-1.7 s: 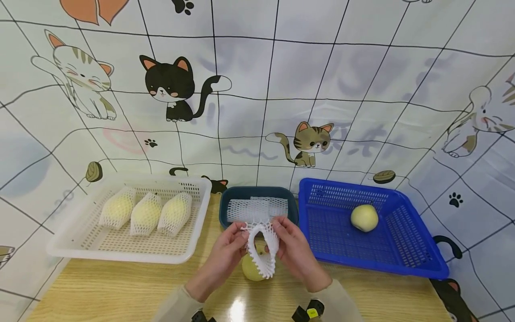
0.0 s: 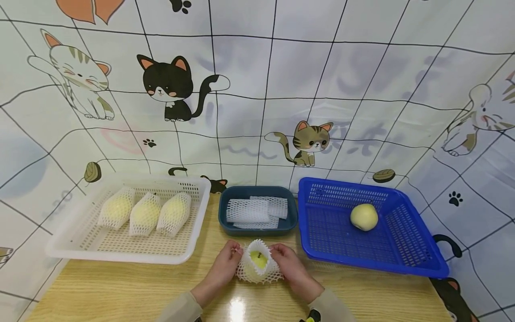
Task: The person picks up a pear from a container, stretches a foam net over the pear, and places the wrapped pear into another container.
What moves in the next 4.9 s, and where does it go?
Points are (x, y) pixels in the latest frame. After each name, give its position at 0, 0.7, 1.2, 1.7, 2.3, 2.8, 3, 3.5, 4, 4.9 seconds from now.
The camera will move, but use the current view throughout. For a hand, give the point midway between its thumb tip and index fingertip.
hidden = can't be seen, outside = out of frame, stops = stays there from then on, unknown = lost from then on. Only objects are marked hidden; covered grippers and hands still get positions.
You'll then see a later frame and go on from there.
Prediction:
yellow pear: (257, 265) (257, 265) (257, 265) (257, 266) (257, 266) (257, 266) (257, 266) (258, 267) (258, 266) (258, 251)
white foam net: (258, 263) (258, 265) (258, 264) (257, 266) (257, 266) (257, 266) (257, 266) (258, 266) (258, 263) (257, 247)
left hand: (245, 250) (242, 257) (243, 253) (244, 255) (262, 266) (260, 267) (260, 267) (260, 269) (260, 268) (258, 249)
right hand: (271, 251) (274, 254) (273, 256) (273, 255) (264, 263) (265, 254) (265, 250) (266, 244) (262, 267) (267, 250)

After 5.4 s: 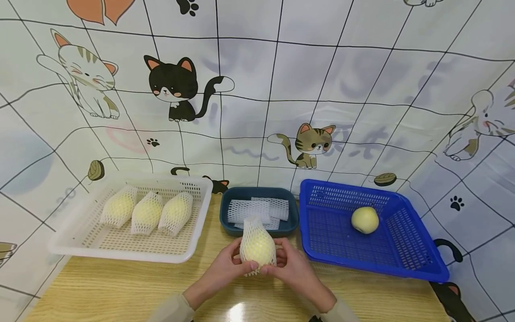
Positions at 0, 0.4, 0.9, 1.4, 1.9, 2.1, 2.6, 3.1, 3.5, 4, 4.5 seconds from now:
yellow pear: (258, 249) (257, 246) (241, 237) (194, 213) (176, 221) (177, 230) (177, 237) stops
white foam net: (257, 246) (256, 244) (241, 234) (195, 209) (177, 217) (178, 226) (179, 233) stops
left hand: (258, 249) (257, 244) (244, 235) (198, 212) (175, 223) (177, 234) (177, 229) (200, 211) (273, 248) (311, 276) (313, 277)
right hand: (267, 254) (266, 254) (264, 249) (270, 249) (268, 253) (269, 254) (279, 252) (325, 228) (359, 201) (375, 197) (369, 209)

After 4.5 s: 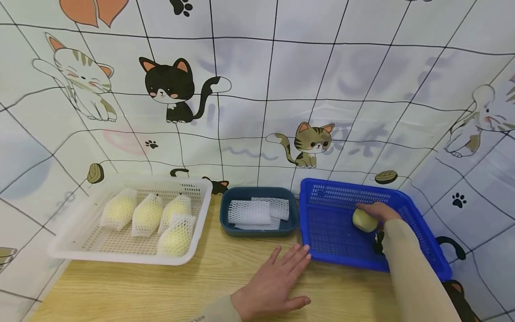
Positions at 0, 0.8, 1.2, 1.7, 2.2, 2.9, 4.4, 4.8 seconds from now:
yellow pear: (365, 219) (364, 209) (356, 203) (329, 213) (289, 245) (264, 275) stops
white foam net: (249, 212) (249, 212) (249, 212) (249, 212) (249, 212) (249, 212) (251, 212) (256, 201)
left hand: (314, 278) (314, 279) (296, 266) (254, 237) (237, 228) (241, 217) (244, 217) (247, 210)
right hand: (370, 208) (365, 204) (358, 194) (333, 204) (288, 241) (263, 274) (267, 264) (270, 256)

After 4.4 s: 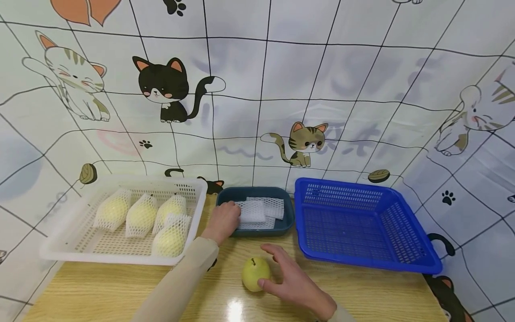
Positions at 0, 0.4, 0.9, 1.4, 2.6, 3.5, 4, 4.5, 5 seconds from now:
white foam net: (246, 211) (251, 200) (250, 218) (252, 245) (255, 270) (256, 265) (256, 271) stops
left hand: (239, 217) (242, 209) (242, 227) (245, 250) (252, 242) (246, 251) (246, 255) (246, 261) (245, 265)
right hand: (262, 263) (265, 255) (270, 238) (265, 225) (260, 240) (271, 249) (270, 251) (272, 257) (274, 262)

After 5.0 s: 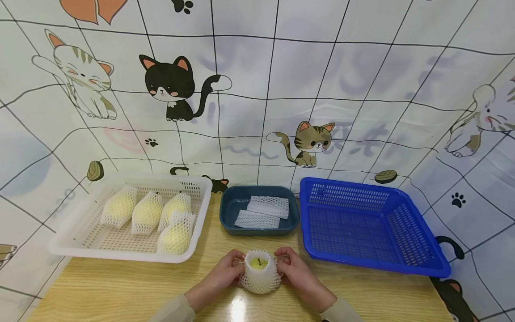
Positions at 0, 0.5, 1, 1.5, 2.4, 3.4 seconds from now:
yellow pear: (260, 273) (261, 274) (260, 274) (259, 273) (254, 252) hidden
white foam net: (260, 273) (261, 273) (260, 273) (259, 272) (253, 252) hidden
left hand: (249, 265) (249, 264) (248, 268) (261, 269) (254, 245) unknown
right hand: (279, 261) (279, 265) (278, 267) (269, 271) (269, 258) unknown

